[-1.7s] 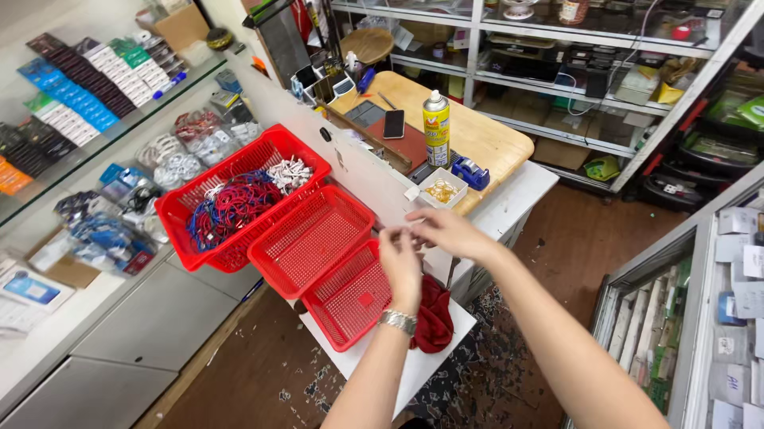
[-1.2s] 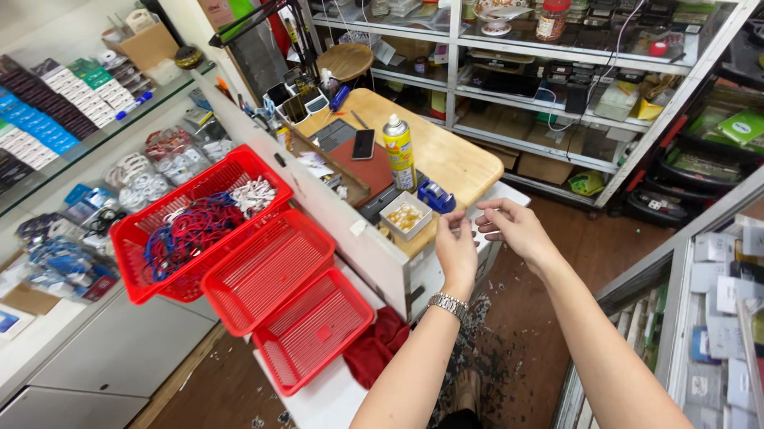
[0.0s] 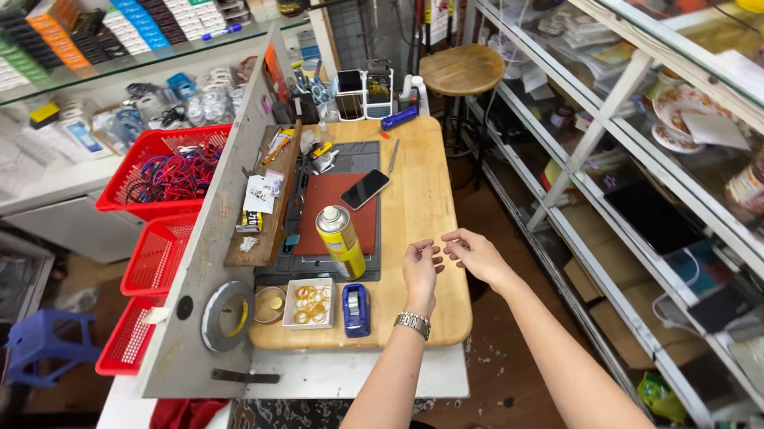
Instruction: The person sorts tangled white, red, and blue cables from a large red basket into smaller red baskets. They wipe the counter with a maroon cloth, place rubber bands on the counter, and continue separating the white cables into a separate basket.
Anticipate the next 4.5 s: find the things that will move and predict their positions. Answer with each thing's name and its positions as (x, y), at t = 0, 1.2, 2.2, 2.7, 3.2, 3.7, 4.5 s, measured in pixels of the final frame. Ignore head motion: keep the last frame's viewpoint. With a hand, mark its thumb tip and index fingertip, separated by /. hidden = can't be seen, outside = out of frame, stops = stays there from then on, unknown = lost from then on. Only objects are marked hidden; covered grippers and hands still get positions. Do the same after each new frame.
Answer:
small white box of rubber bands: (309, 303) (309, 303) (309, 303) (309, 303) (309, 303) (305, 325) outside
left hand: (428, 246)/(432, 242) (333, 217)/(324, 220) (347, 198)/(346, 199) (379, 235)/(388, 236) (317, 323)/(325, 338) (301, 345)/(307, 361) outside
right hand: (453, 244)/(444, 240) (327, 199)/(323, 198) (348, 193)/(349, 198) (377, 229)/(381, 231) (349, 302)/(354, 303) (320, 305)/(309, 286) (156, 412)/(155, 394)

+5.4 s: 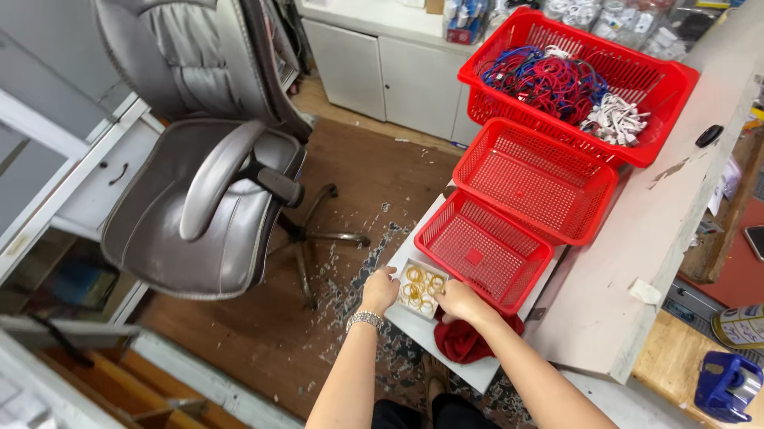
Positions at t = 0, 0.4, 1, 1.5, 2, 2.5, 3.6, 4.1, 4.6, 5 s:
small white box of rubber bands: (420, 290) (427, 306) stops
left hand: (393, 279)/(394, 269) (402, 225)/(404, 224) (447, 204)/(455, 206) (511, 152)/(517, 155) (575, 128)/(580, 133) (593, 108)/(599, 107) (596, 99)/(596, 113) (595, 96)/(603, 106) (591, 84)/(598, 96) (585, 88)/(590, 102)
right hand: (436, 295)/(445, 302) (437, 239)/(435, 247) (463, 222)/(465, 219) (522, 173)/(529, 172) (575, 137)/(584, 141) (591, 128)/(602, 130) (609, 134)/(621, 141) (596, 106)/(595, 108) (592, 95)/(598, 100) (596, 76)/(602, 80)

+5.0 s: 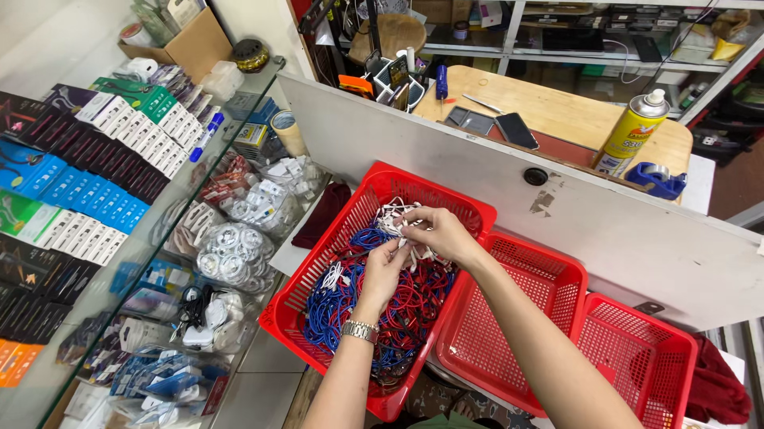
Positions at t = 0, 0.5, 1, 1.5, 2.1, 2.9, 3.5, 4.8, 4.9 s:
bunch of short white cables: (407, 242) (417, 258) (397, 236) (367, 266) (401, 215) (408, 243) (379, 236) (409, 235) (410, 235)
left hand: (409, 242)/(420, 239) (407, 234)/(420, 241) (386, 216)/(398, 217) (357, 241)/(366, 243) (386, 199)/(407, 198) (403, 226)/(417, 223) (380, 224)/(393, 225) (410, 218)/(426, 215) (412, 221)/(427, 216)
right hand: (407, 233)/(402, 226) (413, 231)/(411, 224) (411, 254)/(408, 266) (404, 239)/(407, 226) (415, 216)/(414, 221) (410, 227)/(413, 220) (412, 203)/(412, 195) (425, 242)/(423, 248) (425, 242)/(422, 242)

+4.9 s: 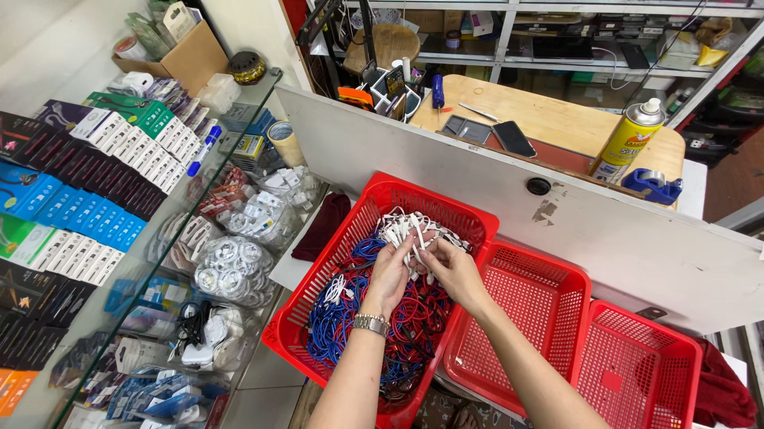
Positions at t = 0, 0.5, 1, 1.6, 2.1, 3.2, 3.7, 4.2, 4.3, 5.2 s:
bunch of short white cables: (407, 248) (385, 239) (372, 241) (371, 244) (386, 252) (385, 256) (372, 273) (383, 273) (387, 263) (417, 272)
left hand: (408, 234)/(423, 228) (376, 225)/(389, 227) (361, 222)/(371, 222) (363, 229)/(372, 228) (387, 235)/(393, 235) (379, 234)/(390, 237) (357, 249)/(369, 255) (371, 243)/(380, 250) (376, 233)/(385, 241) (419, 248)/(429, 259)
right hand: (422, 254)/(419, 254) (406, 251)/(403, 267) (415, 243)/(417, 233) (411, 233)/(414, 219) (418, 225)/(409, 218) (406, 239)/(398, 228) (404, 236)/(398, 230) (399, 230)/(399, 231) (404, 239)/(400, 234) (413, 234)/(399, 230)

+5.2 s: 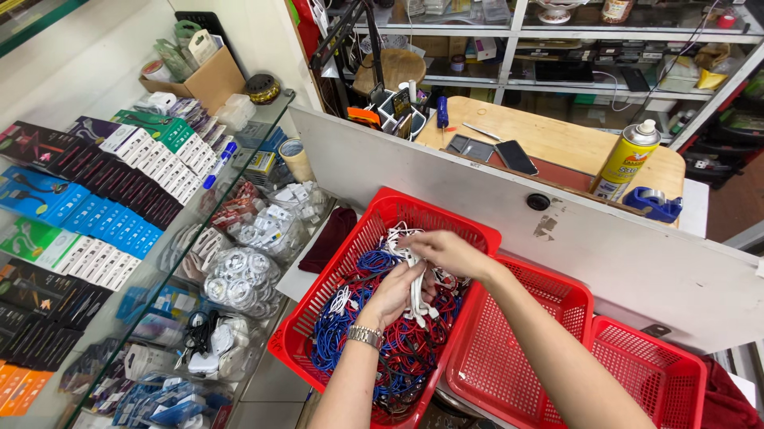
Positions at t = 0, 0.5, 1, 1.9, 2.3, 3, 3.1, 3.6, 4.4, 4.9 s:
bunch of short white cables: (417, 286) (405, 272) (412, 277) (405, 266) (404, 262) (366, 280) (367, 282) (394, 261) (376, 276) (368, 278)
left hand: (419, 263)/(429, 273) (401, 250)/(415, 255) (403, 249)/(418, 253) (414, 260)/(425, 261) (416, 263)/(417, 264) (361, 257)/(368, 266) (362, 260)/(369, 265) (385, 246)/(396, 251) (365, 246)/(375, 257) (354, 253)/(366, 262)
right hand: (413, 248)/(400, 245) (417, 239)/(422, 234) (412, 263)/(415, 249) (410, 263)/(407, 249) (408, 255)/(412, 251) (417, 258)/(416, 252) (415, 254)/(416, 250) (403, 262)/(402, 262) (435, 258)/(435, 253) (421, 241)/(419, 234)

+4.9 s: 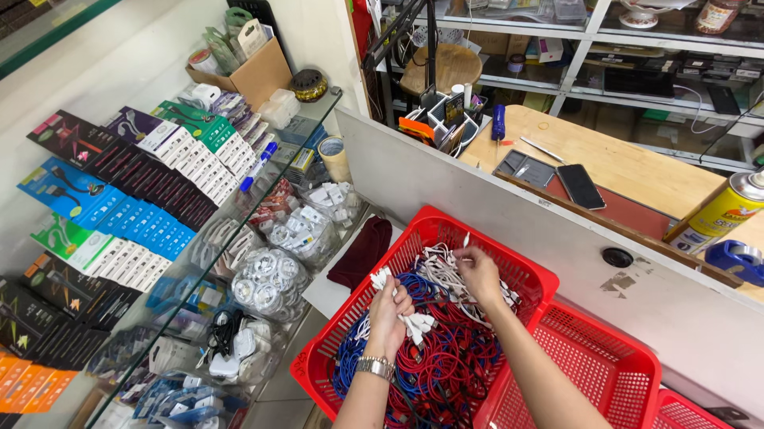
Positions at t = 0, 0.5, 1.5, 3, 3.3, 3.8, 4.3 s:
bunch of short white cables: (400, 304) (437, 305) (399, 304) (448, 313) (473, 342) (498, 357) (613, 420)
left hand: (388, 275)/(400, 287) (425, 267)/(432, 287) (390, 277)/(398, 286) (452, 287)/(455, 302) (485, 319)/(488, 328) (516, 345)/(512, 348) (631, 405)/(630, 417)
right hand: (459, 265)/(457, 256) (468, 285)/(475, 280) (469, 289)/(467, 289) (462, 310)/(467, 297) (463, 318)/(467, 298) (496, 320)/(510, 324) (663, 378)/(653, 374)

